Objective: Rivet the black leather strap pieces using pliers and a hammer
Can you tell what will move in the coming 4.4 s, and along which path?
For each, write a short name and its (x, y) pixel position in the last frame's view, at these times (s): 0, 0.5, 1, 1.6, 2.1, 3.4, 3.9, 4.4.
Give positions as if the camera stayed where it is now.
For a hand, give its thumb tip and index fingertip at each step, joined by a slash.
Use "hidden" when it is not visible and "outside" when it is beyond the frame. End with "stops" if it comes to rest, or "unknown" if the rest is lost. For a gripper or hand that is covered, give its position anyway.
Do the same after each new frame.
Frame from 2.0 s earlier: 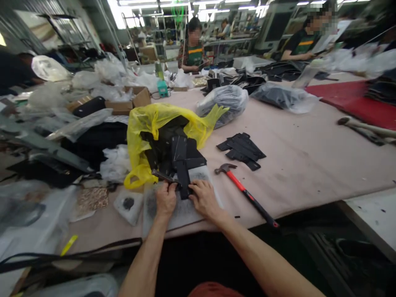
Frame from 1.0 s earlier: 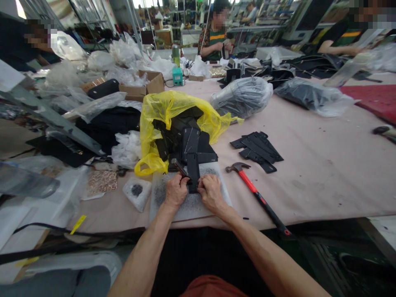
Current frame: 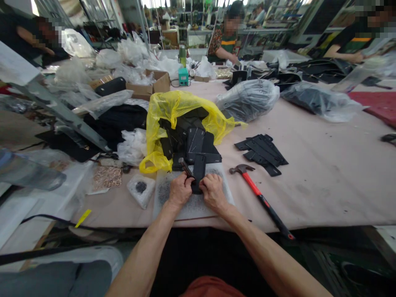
red and black claw hammer: (259, 196) (259, 196) (259, 196) (259, 196) (259, 196) (261, 178) (269, 177) (257, 181)
dark metal punch tool: (187, 169) (184, 170) (187, 173) (189, 172) (196, 175) (199, 175) stops
left hand: (190, 178)/(192, 178) (190, 177)/(192, 178) (195, 180)/(197, 178) (197, 179)/(199, 177) stops
right hand: (204, 184)/(202, 188) (207, 190)/(203, 180) (206, 188)/(202, 178) (207, 188)/(204, 177) (207, 189)/(203, 178) (256, 180)/(263, 189) (257, 178)/(266, 187) (251, 180)/(256, 187)

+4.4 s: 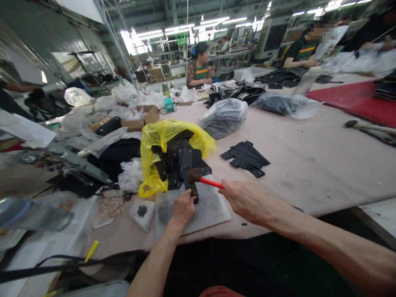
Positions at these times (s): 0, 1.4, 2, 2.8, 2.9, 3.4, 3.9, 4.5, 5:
red and black claw hammer: (228, 188) (245, 201) stops
dark metal punch tool: (192, 189) (176, 189) (175, 192) (174, 191) (175, 192) (172, 191) (172, 190) stops
black leather strap piece: (191, 186) (190, 187) (189, 188) (244, 155) stops
black leather strap piece: (199, 173) (199, 173) (199, 173) (199, 173) (192, 175) (192, 165) (207, 197) (196, 207) (197, 204)
left hand: (192, 198)/(193, 196) (183, 194)/(185, 193) (181, 195)/(183, 193) (179, 195)/(181, 194) (179, 195)/(181, 195) (179, 194)/(180, 193) stops
right hand: (223, 188)/(229, 193) (200, 201)/(195, 194) (189, 185)/(191, 174) (208, 164)/(206, 160) (198, 172)/(195, 167) (199, 166)/(198, 166) (207, 189)/(201, 187) (194, 199)/(192, 203) (201, 204)/(201, 189)

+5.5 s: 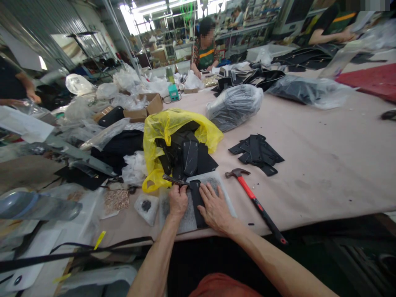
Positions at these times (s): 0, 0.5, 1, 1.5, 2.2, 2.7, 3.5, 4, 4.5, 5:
red and black claw hammer: (254, 200) (254, 200) (254, 200) (254, 200) (254, 200) (254, 200) (255, 204) (253, 166) (239, 176) (253, 176)
dark metal punch tool: (177, 181) (186, 181) (188, 179) (188, 180) (186, 180) (189, 178) (196, 177) (196, 175) (197, 179) (196, 175)
left hand: (183, 185)/(185, 186) (191, 182)/(193, 180) (192, 182)/(194, 180) (192, 181)/(194, 180) (192, 181)/(194, 180) (193, 182)/(195, 180) stops

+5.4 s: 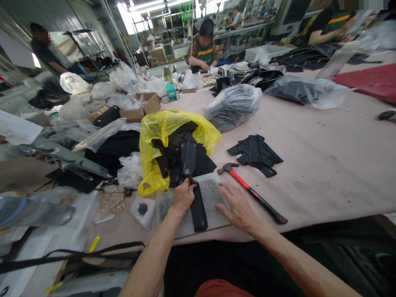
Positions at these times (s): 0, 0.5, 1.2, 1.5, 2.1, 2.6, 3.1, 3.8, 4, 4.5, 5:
dark metal punch tool: (189, 177) (178, 176) (182, 184) (181, 183) (180, 184) (176, 184) (182, 186) stops
right hand: (219, 205)/(217, 188) (202, 233)/(199, 207) (198, 189)/(196, 189) (206, 195)/(203, 195) (277, 252)/(274, 259) (223, 208)/(219, 206) (197, 188)/(194, 188) (200, 190)/(197, 193) (203, 190)/(201, 192) (194, 234)/(194, 203) (196, 232)/(196, 202)

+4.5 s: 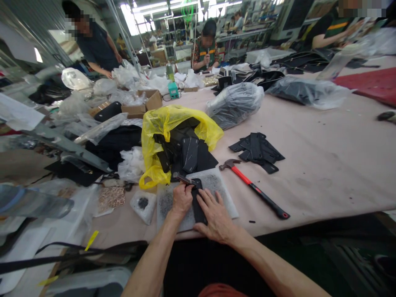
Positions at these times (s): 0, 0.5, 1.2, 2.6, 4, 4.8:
red and black claw hammer: (251, 185) (251, 185) (251, 185) (252, 169) (254, 187) (255, 188)
dark metal punch tool: (185, 180) (184, 178) (188, 176) (194, 176) (192, 177) (183, 180)
right hand: (196, 227)/(197, 197) (198, 225)/(198, 195) (198, 224)/(198, 194) (245, 172)/(250, 179) (249, 186)/(249, 184) (203, 199)/(199, 192)

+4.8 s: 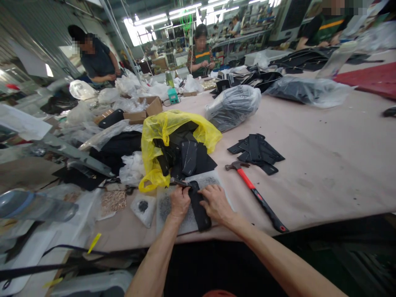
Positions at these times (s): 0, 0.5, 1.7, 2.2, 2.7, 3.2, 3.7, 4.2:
right hand: (201, 201)/(197, 195) (196, 186)/(195, 187) (196, 195)/(194, 195) (215, 198)/(212, 196) (298, 265)/(305, 280) (304, 268)/(302, 267) (315, 269)/(313, 273) (225, 235)/(220, 217)

